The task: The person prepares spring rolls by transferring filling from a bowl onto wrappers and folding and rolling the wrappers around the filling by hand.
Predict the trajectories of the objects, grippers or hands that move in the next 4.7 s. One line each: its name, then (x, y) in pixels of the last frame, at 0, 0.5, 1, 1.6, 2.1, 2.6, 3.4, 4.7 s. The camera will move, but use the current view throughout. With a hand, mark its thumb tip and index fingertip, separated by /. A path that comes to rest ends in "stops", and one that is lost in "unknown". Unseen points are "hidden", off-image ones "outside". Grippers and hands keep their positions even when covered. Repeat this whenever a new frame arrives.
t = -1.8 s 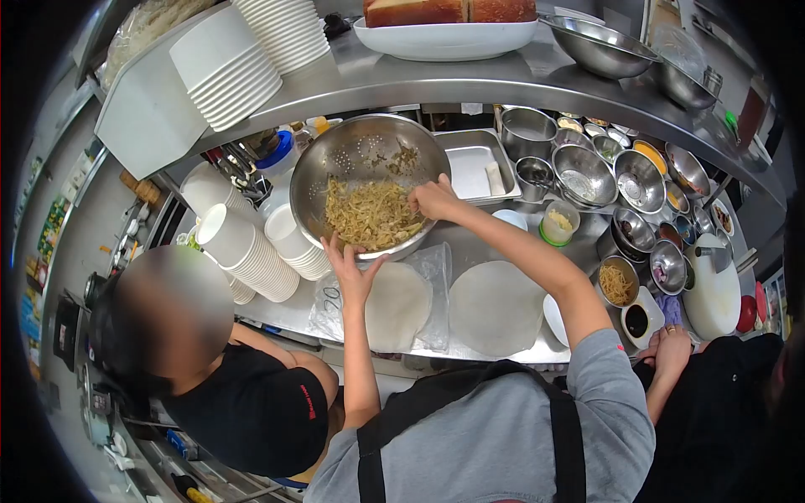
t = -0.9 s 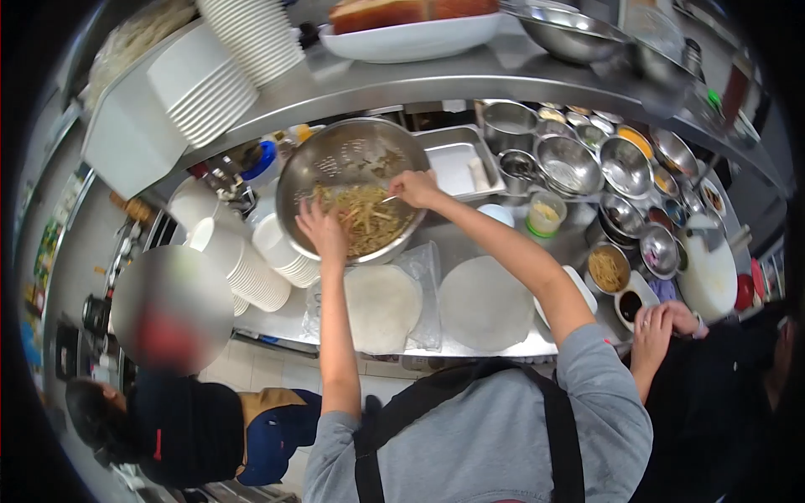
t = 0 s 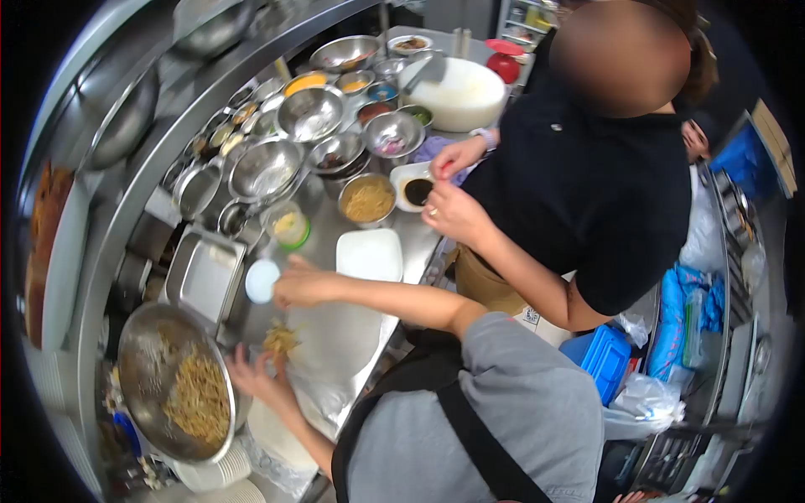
metal spoon: (284, 319) (319, 331) (321, 323) (186, 354) (199, 370) (202, 363) (237, 322) (198, 337)
portion of shredded vegetable filling: (279, 340) (321, 345) stops
left hand: (276, 358)/(268, 356) (324, 359)/(317, 358) (317, 348)/(310, 340) (234, 411)/(223, 416) (237, 410)/(228, 413) (209, 400)/(202, 405) (235, 362)/(225, 371) (301, 376)/(297, 365)
right hand: (292, 306)/(291, 311) (304, 321)/(307, 322) (288, 317)/(290, 317) (187, 332)/(190, 333) (205, 363)/(207, 368) (201, 347)/(200, 358) (241, 289)/(235, 305) (204, 314)/(198, 313)

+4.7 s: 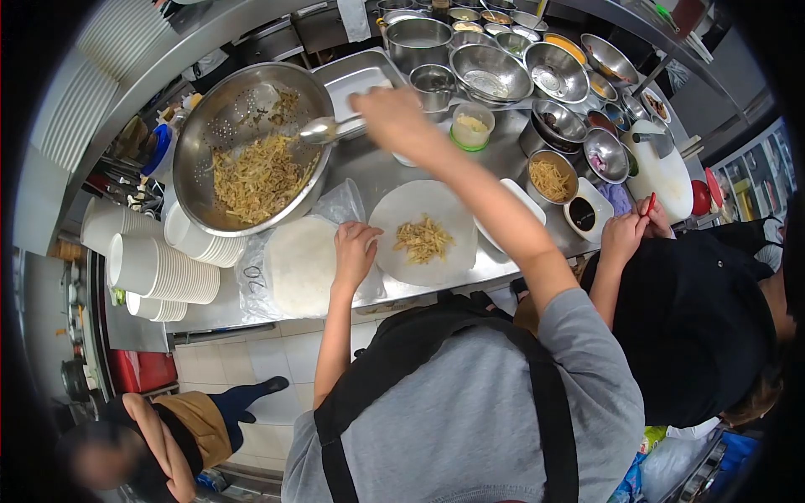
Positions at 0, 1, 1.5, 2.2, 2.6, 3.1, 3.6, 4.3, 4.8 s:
metal spoon: (337, 128) (281, 159) (287, 147) (307, 164) (307, 149) (429, 191) (434, 221) (291, 178) (321, 155)
left hand: (373, 243)/(380, 232) (284, 213)/(275, 209) (287, 218)/(277, 208) (274, 214)/(264, 208) (251, 194)/(244, 178) (345, 207)/(353, 194) (411, 249)/(423, 237) (365, 252)/(377, 242) (406, 232)/(412, 226)
right hand: (366, 117)/(360, 111) (283, 135)/(284, 138) (286, 131)/(294, 129) (319, 151)/(310, 159) (327, 138)/(317, 142) (450, 173)/(436, 178) (430, 197)/(434, 199) (286, 168)/(286, 158) (424, 228)/(423, 223)

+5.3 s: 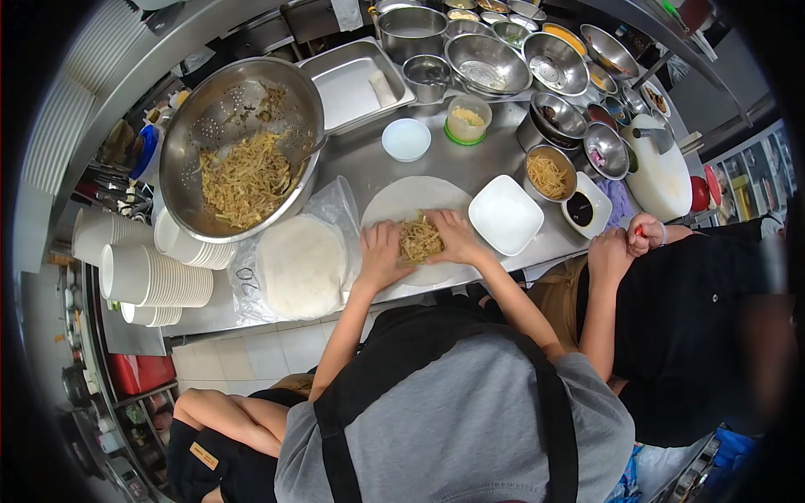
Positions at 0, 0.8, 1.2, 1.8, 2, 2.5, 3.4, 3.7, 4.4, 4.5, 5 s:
left hand: (412, 263)/(407, 232) (402, 239)/(397, 234) (403, 245)/(400, 240) (401, 255)/(401, 249) (400, 250)/(399, 240) (403, 260)/(400, 240) (428, 258)/(428, 233) (414, 248)/(415, 233) (386, 236)/(392, 227) (384, 237)/(390, 230) (371, 245)/(376, 229)
right hand: (431, 254)/(426, 216) (434, 243)/(429, 232) (433, 235)/(432, 232) (433, 228)/(432, 226) (432, 235)/(427, 233) (421, 260)/(415, 232) (451, 242)/(448, 229) (456, 229)/(453, 227) (434, 225)/(430, 223) (431, 230)/(427, 228) (430, 232)/(426, 225)

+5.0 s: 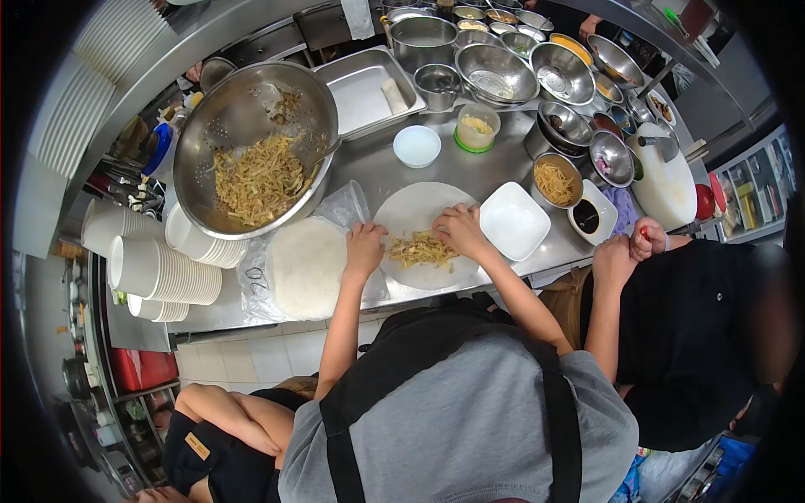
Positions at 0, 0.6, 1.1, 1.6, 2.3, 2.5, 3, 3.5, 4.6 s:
left hand: (381, 248)/(386, 232) (391, 250)/(391, 244) (392, 253)/(395, 248) (414, 263)/(416, 233) (406, 279)/(407, 254) (409, 278)/(409, 263) (415, 272)/(419, 258) (430, 265)/(428, 233) (395, 254)/(397, 242)
right hand: (439, 236)/(436, 230) (437, 260)/(431, 237) (411, 264)/(403, 239) (440, 267)/(431, 231) (452, 270)/(447, 232) (454, 260)/(450, 231) (444, 260)/(439, 236) (454, 254)/(450, 236) (418, 252)/(418, 248)

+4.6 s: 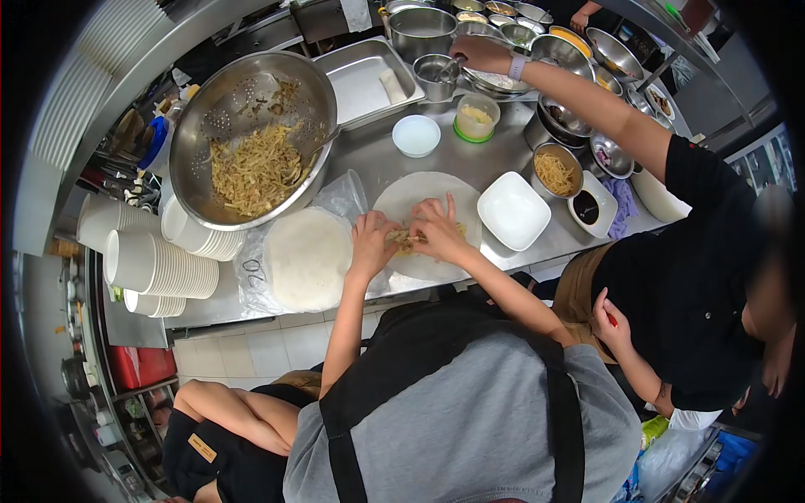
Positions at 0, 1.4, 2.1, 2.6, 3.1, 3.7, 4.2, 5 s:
portion of shredded vegetable filling: (415, 238) (419, 238) (431, 237) (422, 239) (421, 238) (425, 237) (420, 236) (435, 233)
left hand: (394, 244)/(397, 232) (389, 252)/(392, 238) (428, 252)/(425, 225) (413, 253)/(411, 232) (407, 248)/(407, 231) (432, 272)/(435, 263) (434, 275)/(434, 265) (430, 249)/(428, 240)
right hand: (418, 242)/(418, 237) (441, 241)/(439, 228) (443, 249)/(439, 223) (431, 252)/(429, 230) (444, 254)/(437, 225) (453, 253)/(448, 221) (445, 246)/(449, 240) (449, 241)/(450, 233)

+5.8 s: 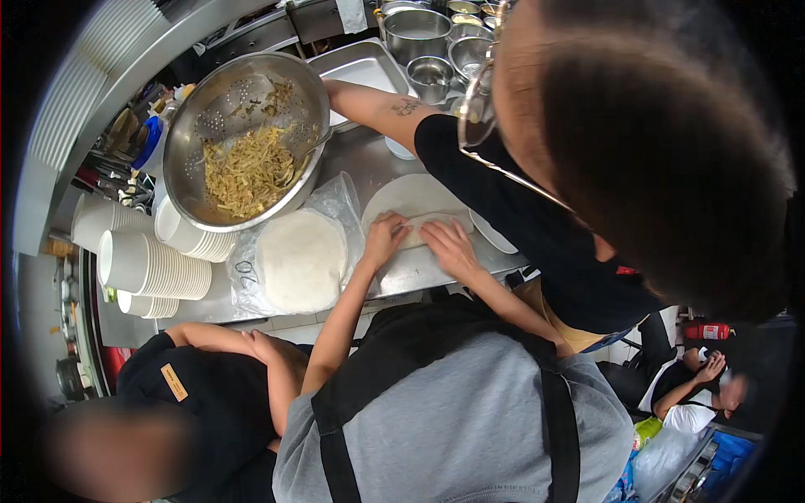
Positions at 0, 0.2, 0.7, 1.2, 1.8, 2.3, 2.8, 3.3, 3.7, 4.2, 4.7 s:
left hand: (408, 229)/(404, 222) (407, 224)/(404, 218) (410, 241)/(413, 221) (414, 241)/(417, 220) (413, 244)/(416, 225) (408, 243)/(408, 227) (404, 229)/(400, 224) (417, 223)/(427, 211) (422, 224)/(444, 211) stops
right hand: (437, 245)/(425, 229) (432, 250)/(418, 228) (425, 239)/(417, 215) (426, 240)/(424, 223) (433, 240)/(432, 224) (433, 236)/(436, 223) (431, 225)/(434, 219) (434, 211)/(432, 207) (459, 212)/(453, 206) (452, 207)/(452, 203) (447, 209)/(443, 196)

